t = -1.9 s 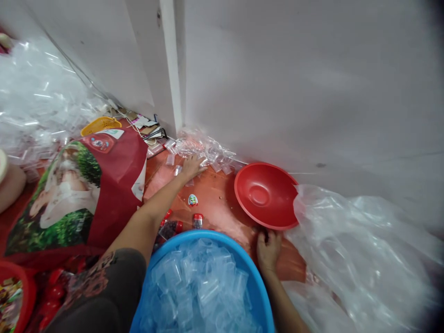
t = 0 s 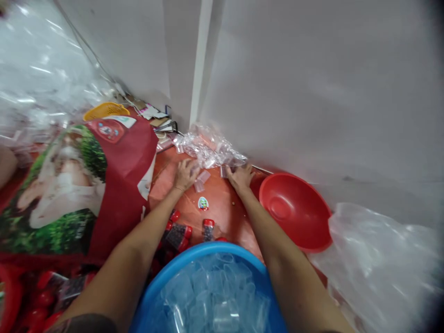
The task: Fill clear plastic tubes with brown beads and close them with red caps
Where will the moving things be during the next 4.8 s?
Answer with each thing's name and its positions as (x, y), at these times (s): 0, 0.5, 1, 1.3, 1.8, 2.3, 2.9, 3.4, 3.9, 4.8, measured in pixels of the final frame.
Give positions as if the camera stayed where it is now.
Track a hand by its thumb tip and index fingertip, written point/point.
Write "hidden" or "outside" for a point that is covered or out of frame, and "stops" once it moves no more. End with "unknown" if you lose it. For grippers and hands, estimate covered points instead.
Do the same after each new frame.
crumpled clear plastic bag: (210, 148) (210, 148) (210, 148) (210, 148) (210, 148) (210, 148) (210, 148) (210, 148) (210, 148) (227, 154)
handful of clear plastic tubes: (201, 178) (208, 192) (232, 194) (230, 306) hidden hidden hidden hidden hidden hidden
bead-filled tube with red cap: (208, 229) (208, 229) (208, 229) (208, 229) (205, 226) (225, 202) (230, 239) (145, 309) hidden hidden
left hand: (198, 169)/(197, 162) (209, 201)/(208, 177) (234, 212)/(235, 176) outside (197, 195)/(200, 183) (199, 179)/(205, 177) outside (147, 302)/(161, 290) (176, 210)/(173, 184) (189, 152)/(179, 133)
right hand: (226, 166)/(237, 162) (212, 186)/(210, 180) (236, 182)/(228, 179) (269, 287)/(251, 284) (207, 234)/(199, 220) (220, 205)/(223, 202) (238, 244)/(229, 232) (211, 269)/(204, 254) outside (237, 171)/(236, 168)

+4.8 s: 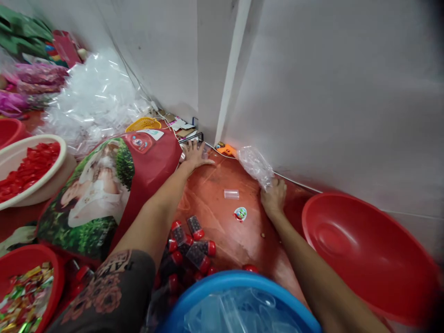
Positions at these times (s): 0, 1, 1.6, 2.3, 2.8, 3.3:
crumpled clear plastic bag: (255, 165) (254, 165) (262, 183) (234, 243) stops
empty clear plastic tube: (231, 194) (231, 194) (230, 189) (321, 277) hidden hidden
empty clear plastic tube: hidden (217, 175) (213, 189) hidden hidden hidden
left hand: (213, 161)/(204, 142) (215, 180)/(220, 172) (212, 194)/(213, 194) (203, 192)/(206, 194) (194, 157)/(196, 156) unknown
right hand: (269, 186)/(268, 182) (264, 184)/(274, 172) (231, 195)/(228, 194) (337, 299)/(326, 256) unknown

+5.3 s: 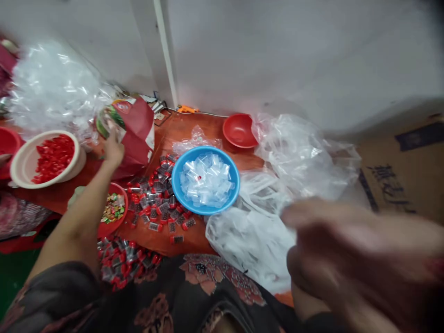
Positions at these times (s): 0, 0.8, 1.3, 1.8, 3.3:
red printed tote bag: (130, 134) (171, 125) stops
white plastic bag of brown beads: (253, 227) (252, 225) (261, 226) (259, 228) (291, 186)
left hand: (123, 145)/(117, 126) (227, 254)/(232, 213) (267, 259)/(268, 257) (274, 265)/(272, 240) (419, 200)/(383, 185)

